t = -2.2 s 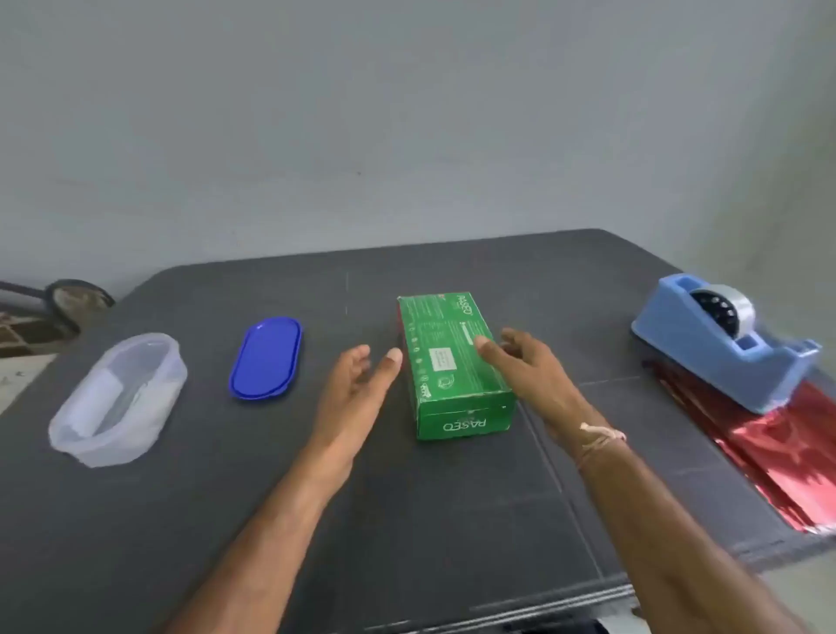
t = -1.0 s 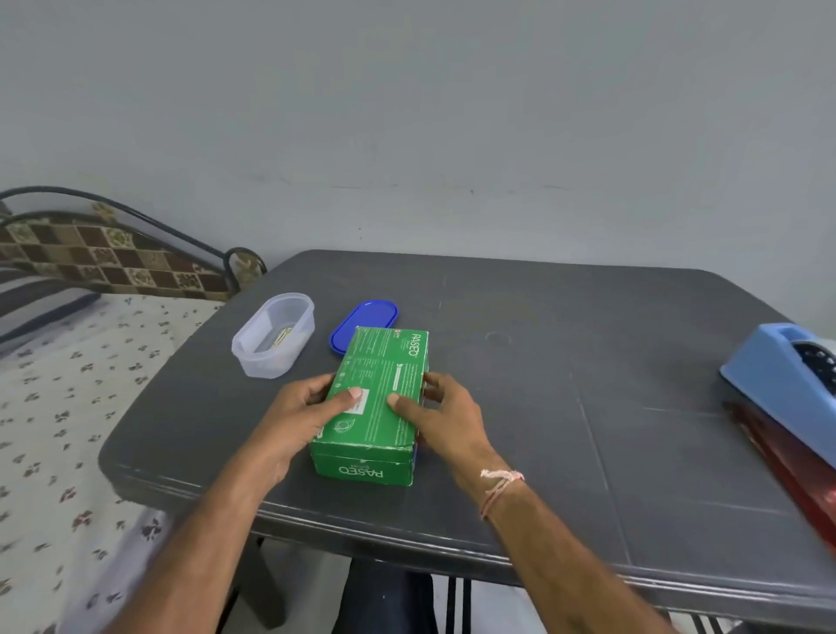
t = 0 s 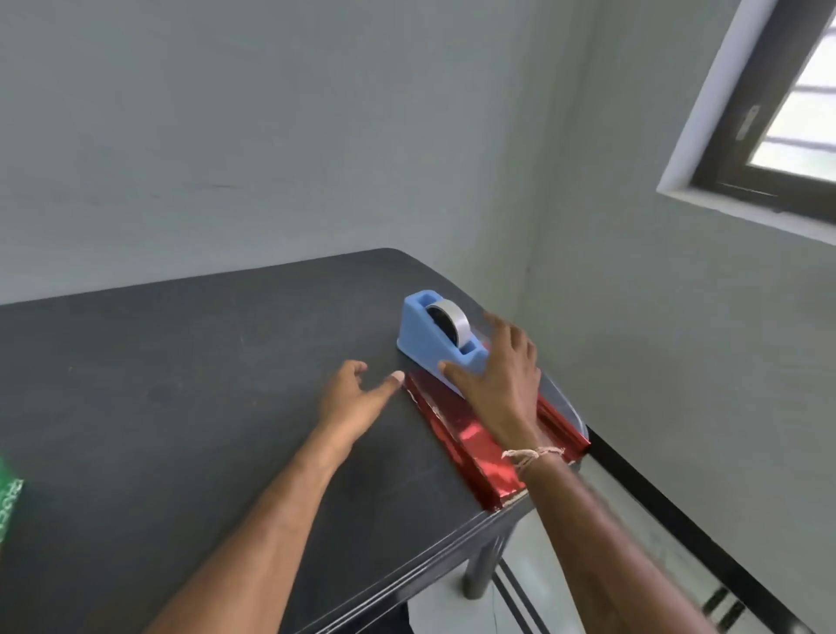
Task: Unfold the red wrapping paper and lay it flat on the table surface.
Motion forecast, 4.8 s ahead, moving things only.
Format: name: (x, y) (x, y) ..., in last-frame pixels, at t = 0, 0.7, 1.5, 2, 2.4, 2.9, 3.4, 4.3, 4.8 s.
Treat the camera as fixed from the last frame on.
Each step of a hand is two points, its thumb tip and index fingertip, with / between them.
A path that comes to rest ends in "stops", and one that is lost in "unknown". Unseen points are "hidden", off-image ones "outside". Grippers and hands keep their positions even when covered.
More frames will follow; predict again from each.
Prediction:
red and silver wrapping paper: (481, 442) (498, 415) (328, 449) (123, 536) (117, 562) (111, 541) (93, 513) (228, 489) (247, 490)
left hand: (402, 370)/(368, 366) (443, 381)/(427, 381) (272, 412)/(264, 409) (108, 463)/(100, 456) (136, 434)/(147, 424) (139, 423)/(160, 401) (107, 392)/(106, 391) (110, 447)/(54, 429) (226, 405)/(194, 432)
right hand: (442, 366)/(487, 316) (472, 374)/(497, 366) (462, 370)/(509, 330) (157, 482)/(163, 428) (152, 419)/(154, 406) (197, 399)/(202, 396) (230, 350)/(227, 392) (257, 472)/(246, 419) (273, 431)/(282, 385)

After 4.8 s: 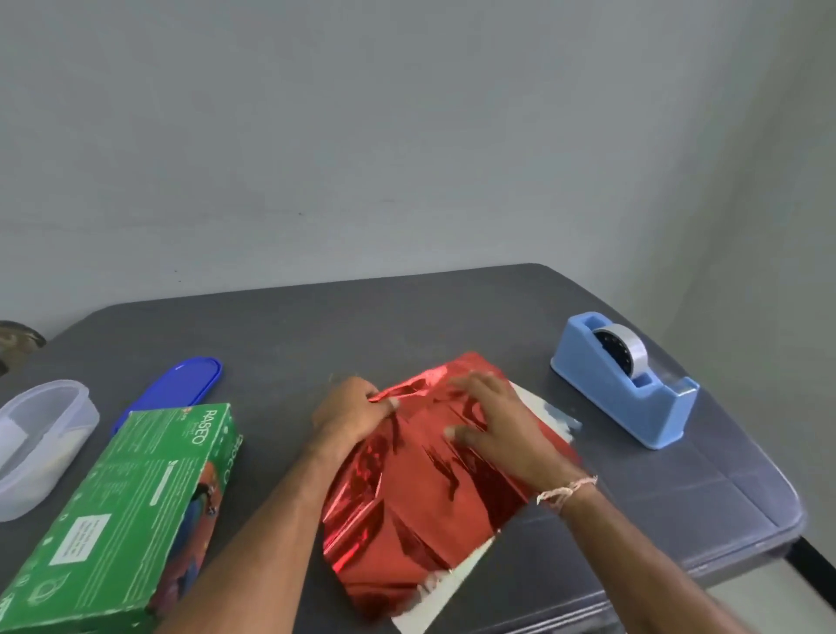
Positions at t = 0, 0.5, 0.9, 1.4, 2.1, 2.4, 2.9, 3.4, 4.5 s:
red and silver wrapping paper: (431, 484) (415, 463) (409, 473) (406, 464) (390, 457) (393, 459) (412, 448) (453, 432) (418, 448)
left hand: (395, 399)/(371, 418) (377, 434)/(352, 399) (463, 457)/(440, 443) (394, 396)/(392, 409) (326, 369)/(321, 383) (309, 353)/(300, 370) (289, 361)/(286, 379) (234, 318)/(198, 301) (383, 476)/(343, 421)
right hand: (442, 432)/(448, 389) (455, 410)/(498, 382) (477, 424)/(491, 410) (453, 442)/(476, 396) (462, 436)/(474, 419) (470, 426)/(479, 380) (494, 457)/(489, 410) (493, 467)/(469, 421) (479, 466)/(460, 398)

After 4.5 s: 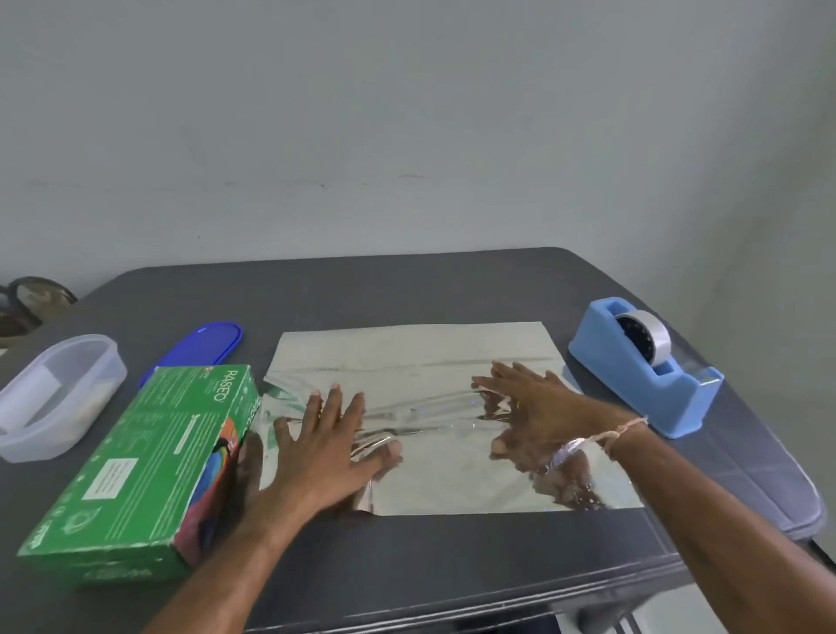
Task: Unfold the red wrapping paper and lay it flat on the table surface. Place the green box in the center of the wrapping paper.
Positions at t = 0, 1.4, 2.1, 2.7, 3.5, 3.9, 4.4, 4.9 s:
green tissue box: (150, 464) (189, 458) (187, 455) (367, 364) (426, 394) stops
red and silver wrapping paper: (431, 418) (372, 446) stops
left hand: (396, 443)/(358, 389) (212, 434)/(145, 399) (171, 488)/(117, 454) (268, 404)/(268, 381) (307, 456)/(282, 390) (386, 424)/(376, 382) (393, 428)/(384, 384) (395, 425)/(382, 378)
right hand: (490, 441)/(475, 375) (268, 446)/(279, 409) (199, 432)/(214, 473) (376, 353)/(368, 357) (445, 373)/(434, 388) (466, 377)/(444, 390) (470, 386)/(449, 397) (468, 389)/(450, 398)

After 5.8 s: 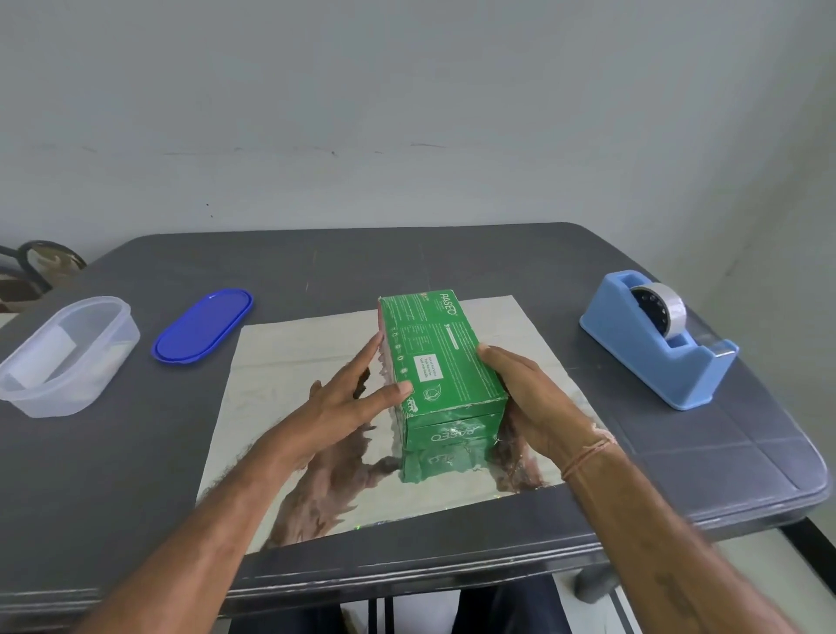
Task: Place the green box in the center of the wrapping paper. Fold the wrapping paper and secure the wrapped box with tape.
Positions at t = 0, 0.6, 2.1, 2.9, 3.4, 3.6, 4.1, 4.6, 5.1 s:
green tissue box: (439, 365) (440, 363) (435, 366) (434, 376) (433, 380) (432, 381) (428, 381) stops
red and silver wrapping paper: (385, 412) (385, 412) (376, 409) (375, 416) (374, 416) (371, 414) (366, 409) (366, 417) (366, 421)
left hand: (412, 383)/(389, 328) (423, 373)/(400, 321) (420, 369)/(398, 320) (447, 340)/(407, 321) (449, 342)/(409, 324) (449, 342)/(409, 325) (446, 343)/(406, 324) (443, 342)/(406, 315) (442, 341)/(406, 307)
right hand: (479, 350)/(461, 356) (478, 352)/(462, 359) (446, 362)/(441, 337) (451, 415)/(457, 351) (490, 431)/(489, 387) (500, 433)/(499, 390) (537, 359)/(532, 351) (460, 423)/(458, 339) (445, 391)/(455, 327)

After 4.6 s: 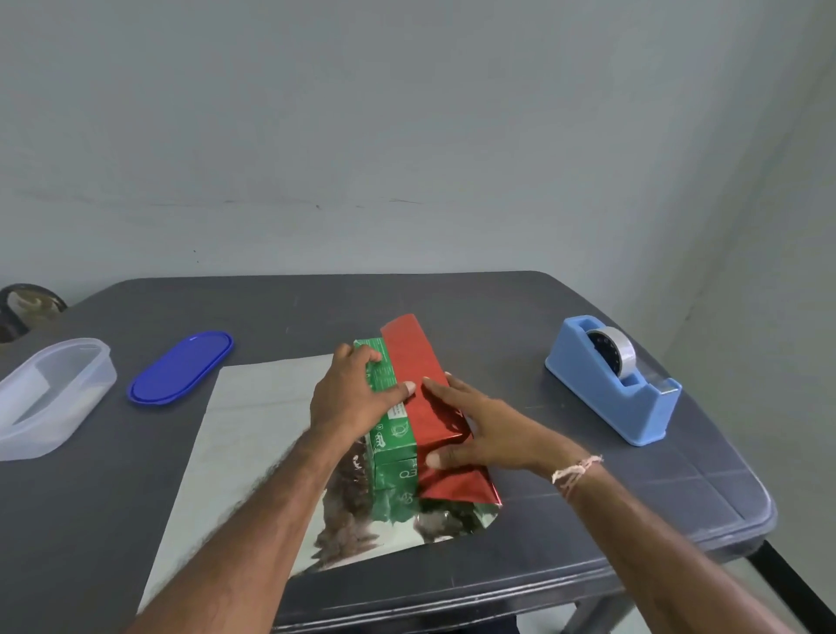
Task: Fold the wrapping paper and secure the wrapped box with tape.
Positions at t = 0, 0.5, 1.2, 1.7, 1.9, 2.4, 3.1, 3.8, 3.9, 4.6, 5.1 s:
blue tape dispenser: (611, 379) (611, 379) (611, 379) (611, 379) (611, 379) (611, 379) (611, 379) (611, 379) (607, 374) (540, 363) (539, 365)
left hand: (413, 381)/(380, 355) (412, 380)/(379, 348) (422, 396)/(381, 348) (421, 395)/(382, 347) (423, 396)/(386, 337) (420, 386)/(400, 348) (421, 396)/(400, 348) stops
right hand: (427, 458)/(427, 378) (413, 428)/(424, 367) (411, 433)/(426, 366) (425, 439)/(438, 371) (424, 441)/(433, 377) (421, 426)/(421, 368) (420, 422)/(424, 362) (605, 407)/(685, 395) (614, 410)/(654, 396) (562, 352)/(565, 374) (553, 361)/(565, 367)

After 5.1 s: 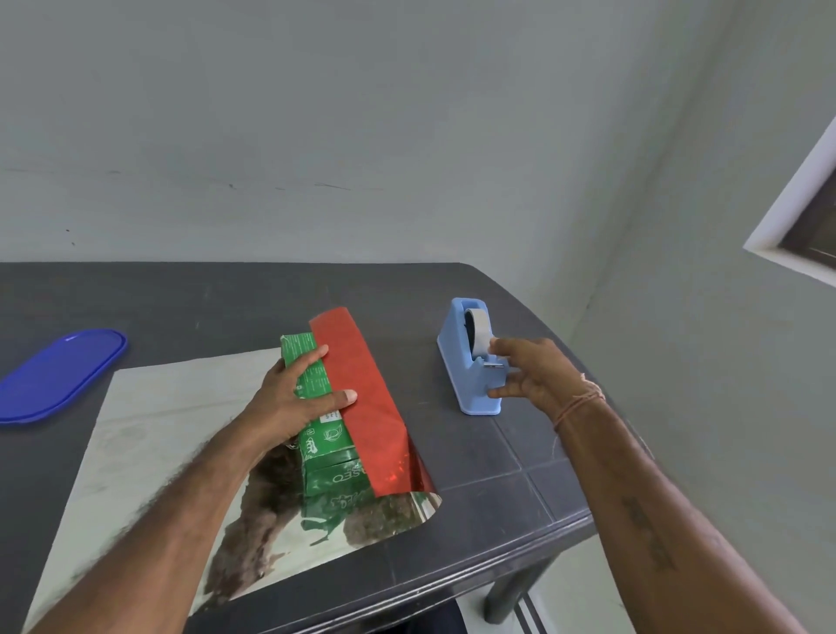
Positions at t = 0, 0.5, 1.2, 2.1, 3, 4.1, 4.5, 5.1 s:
piece of clear tape: hidden (490, 358) (493, 364) (492, 372) (385, 344) (331, 361) stops
right hand: (484, 352)/(494, 357) (489, 355)/(495, 364) (492, 369)/(489, 384) (490, 380)/(487, 388) (392, 341)/(388, 337) (332, 364)/(332, 360) (329, 371)/(331, 363) (325, 377)/(327, 366)

